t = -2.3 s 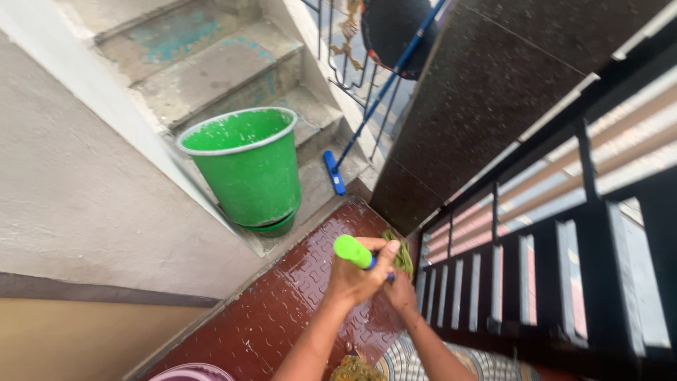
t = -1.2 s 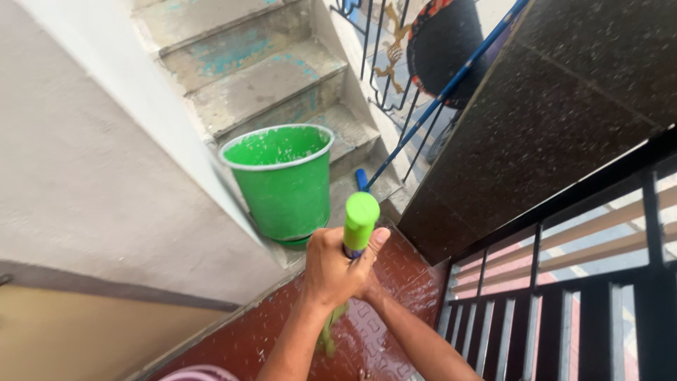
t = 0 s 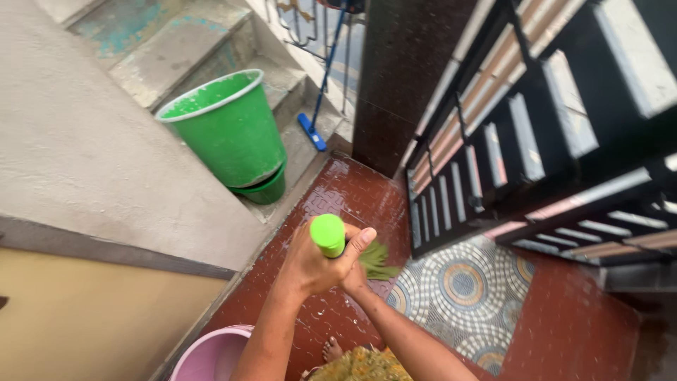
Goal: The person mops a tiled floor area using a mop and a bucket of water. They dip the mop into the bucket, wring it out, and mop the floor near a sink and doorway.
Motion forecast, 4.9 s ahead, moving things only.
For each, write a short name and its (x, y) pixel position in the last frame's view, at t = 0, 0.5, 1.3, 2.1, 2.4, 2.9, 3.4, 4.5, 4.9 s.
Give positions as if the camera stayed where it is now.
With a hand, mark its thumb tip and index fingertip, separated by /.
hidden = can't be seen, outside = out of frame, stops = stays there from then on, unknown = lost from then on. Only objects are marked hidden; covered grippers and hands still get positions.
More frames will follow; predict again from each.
mop with green and blue handle: (345, 254) (473, 297) (589, 355) (654, 267) outside outside (676, 183) outside outside
black slatted gate leaf with handle: (598, 231) (598, 231) (598, 231) (598, 231) (598, 231) (598, 231) (598, 231) outside outside
left hand: (373, 234)/(358, 252) (568, 305)/(538, 320) outside/(665, 375) outside outside outside outside outside outside
right hand: (327, 260)/(328, 252) (452, 305)/(452, 302) (538, 346)/(543, 350) (562, 272)/(576, 258) outside/(670, 265) (634, 275)/(636, 279) (563, 222)/(563, 208) (669, 277)/outside (563, 242)/(574, 220)

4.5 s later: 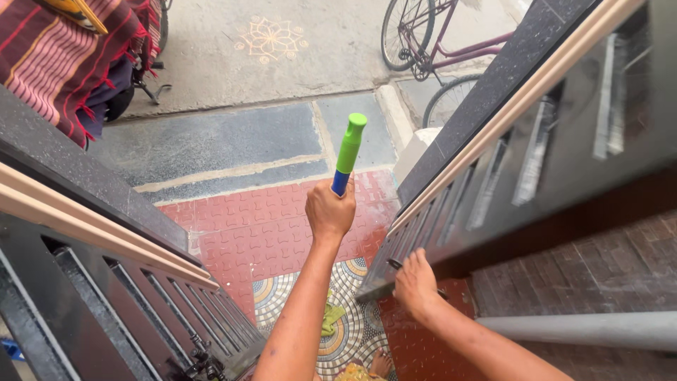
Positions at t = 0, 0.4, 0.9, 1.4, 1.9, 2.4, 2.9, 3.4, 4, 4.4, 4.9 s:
mop with green and blue handle: (333, 217) (331, 222) (326, 193) (393, 207) (394, 226) (377, 201) (359, 183) (410, 158) (307, 180) (210, 171) (253, 150)
black slatted gate leaf with handle: (513, 180) (500, 201) (500, 201) (500, 201) (537, 190) (568, 185) (539, 194) (466, 81) stops
left hand: (352, 176)/(344, 200) (346, 189)/(343, 213) (350, 134)/(341, 167) (423, 185)/(424, 183) (414, 190)/(403, 212) (385, 167)/(381, 184) (378, 152)/(368, 172) (442, 135)/(426, 152) (316, 124)/(300, 150) (213, 113)/(216, 132) (236, 85)/(247, 108)
right hand: (399, 292)/(412, 275) (321, 311)/(320, 274) (303, 239)/(303, 225) (371, 211)/(379, 208) (402, 261)/(410, 256) (422, 260)/(428, 262) (426, 261)/(432, 265) (373, 246)/(386, 227) (302, 193)/(306, 190) (222, 180)/(214, 195) (276, 173)/(275, 171)

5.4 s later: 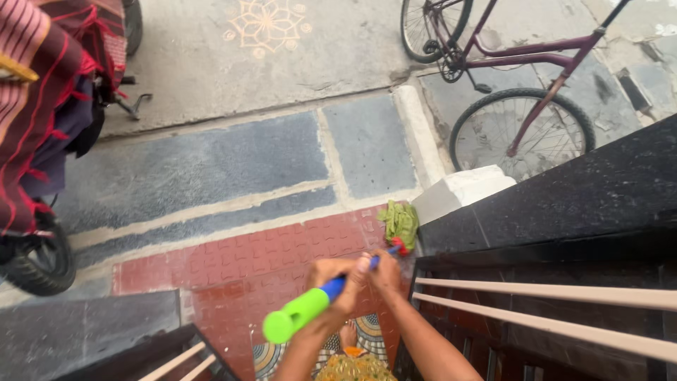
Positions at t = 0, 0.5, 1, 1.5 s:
mop with green and blue handle: (358, 272) (212, 350) (344, 298) (319, 307)
left hand: (366, 261)/(360, 289) (187, 333)/(199, 351) (394, 301)/(385, 307) (327, 326)/(322, 344)
right hand: (365, 258)/(371, 258) (221, 343)/(233, 341) (353, 276)/(358, 276) (325, 281)/(332, 283)

